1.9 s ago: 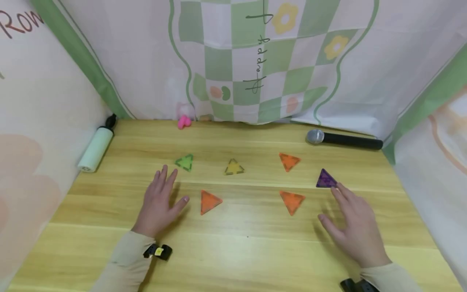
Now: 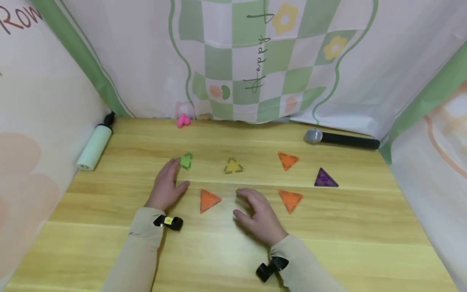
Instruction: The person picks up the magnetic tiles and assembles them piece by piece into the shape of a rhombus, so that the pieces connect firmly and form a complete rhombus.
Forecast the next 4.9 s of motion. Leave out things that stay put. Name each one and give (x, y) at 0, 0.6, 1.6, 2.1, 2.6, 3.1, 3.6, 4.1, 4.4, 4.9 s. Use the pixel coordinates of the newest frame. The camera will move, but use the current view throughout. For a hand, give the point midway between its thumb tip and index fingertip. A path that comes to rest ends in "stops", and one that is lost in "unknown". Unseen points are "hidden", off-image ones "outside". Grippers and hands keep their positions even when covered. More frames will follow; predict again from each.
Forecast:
orange triangular magnetic tile: (208, 200) (208, 200) (211, 201) (224, 205) (242, 217) stops
green triangular magnetic tile: (186, 161) (186, 161) (185, 161) (185, 162) (186, 162) (188, 165) (191, 168) (191, 170) (194, 173) (197, 175)
left hand: (194, 170) (195, 170) (193, 163) (194, 164) (194, 164) (195, 167) (198, 171) (197, 173) (199, 174) (203, 175)
right hand: (245, 201) (227, 203) (223, 206) (238, 213) (256, 226) stops

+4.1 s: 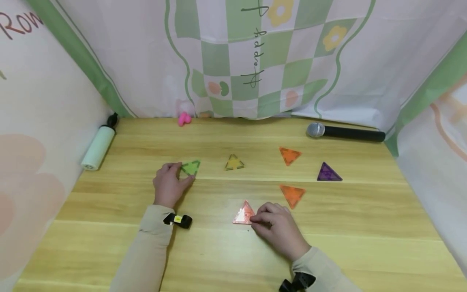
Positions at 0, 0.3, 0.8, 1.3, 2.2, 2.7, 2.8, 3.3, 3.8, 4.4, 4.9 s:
green triangular magnetic tile: (191, 168) (194, 170) (197, 172) (199, 174) (203, 179) (207, 183) (209, 185) (214, 189) (228, 196) stops
left hand: (198, 170) (200, 172) (204, 173) (204, 174) (209, 179) (214, 183) (215, 184) (222, 188) (235, 196) (236, 198) (236, 193)

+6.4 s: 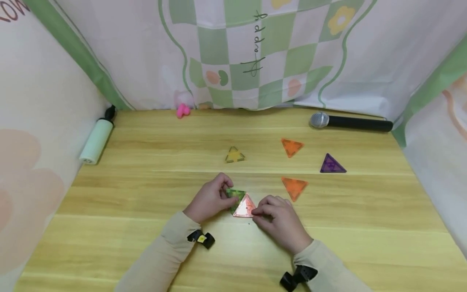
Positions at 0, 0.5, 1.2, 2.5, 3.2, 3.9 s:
orange triangular magnetic tile: (246, 208) (245, 208) (241, 208) (233, 206) stops
green triangular magnetic tile: (235, 198) (236, 197) (231, 199) (223, 200) stops
right hand: (262, 217) (261, 216) (258, 216) (250, 176) (247, 148) (242, 151)

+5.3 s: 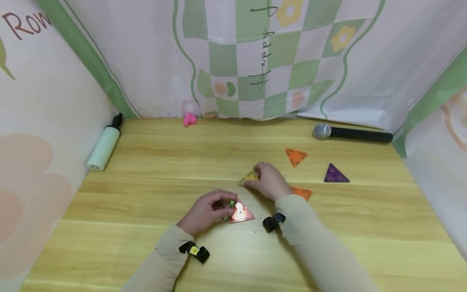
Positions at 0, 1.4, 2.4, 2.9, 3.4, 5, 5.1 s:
yellow triangular magnetic tile: (250, 178) (262, 191) (255, 195) (254, 197) (251, 198) hidden (250, 199)
right hand: (259, 176) (273, 187) (266, 201) stops

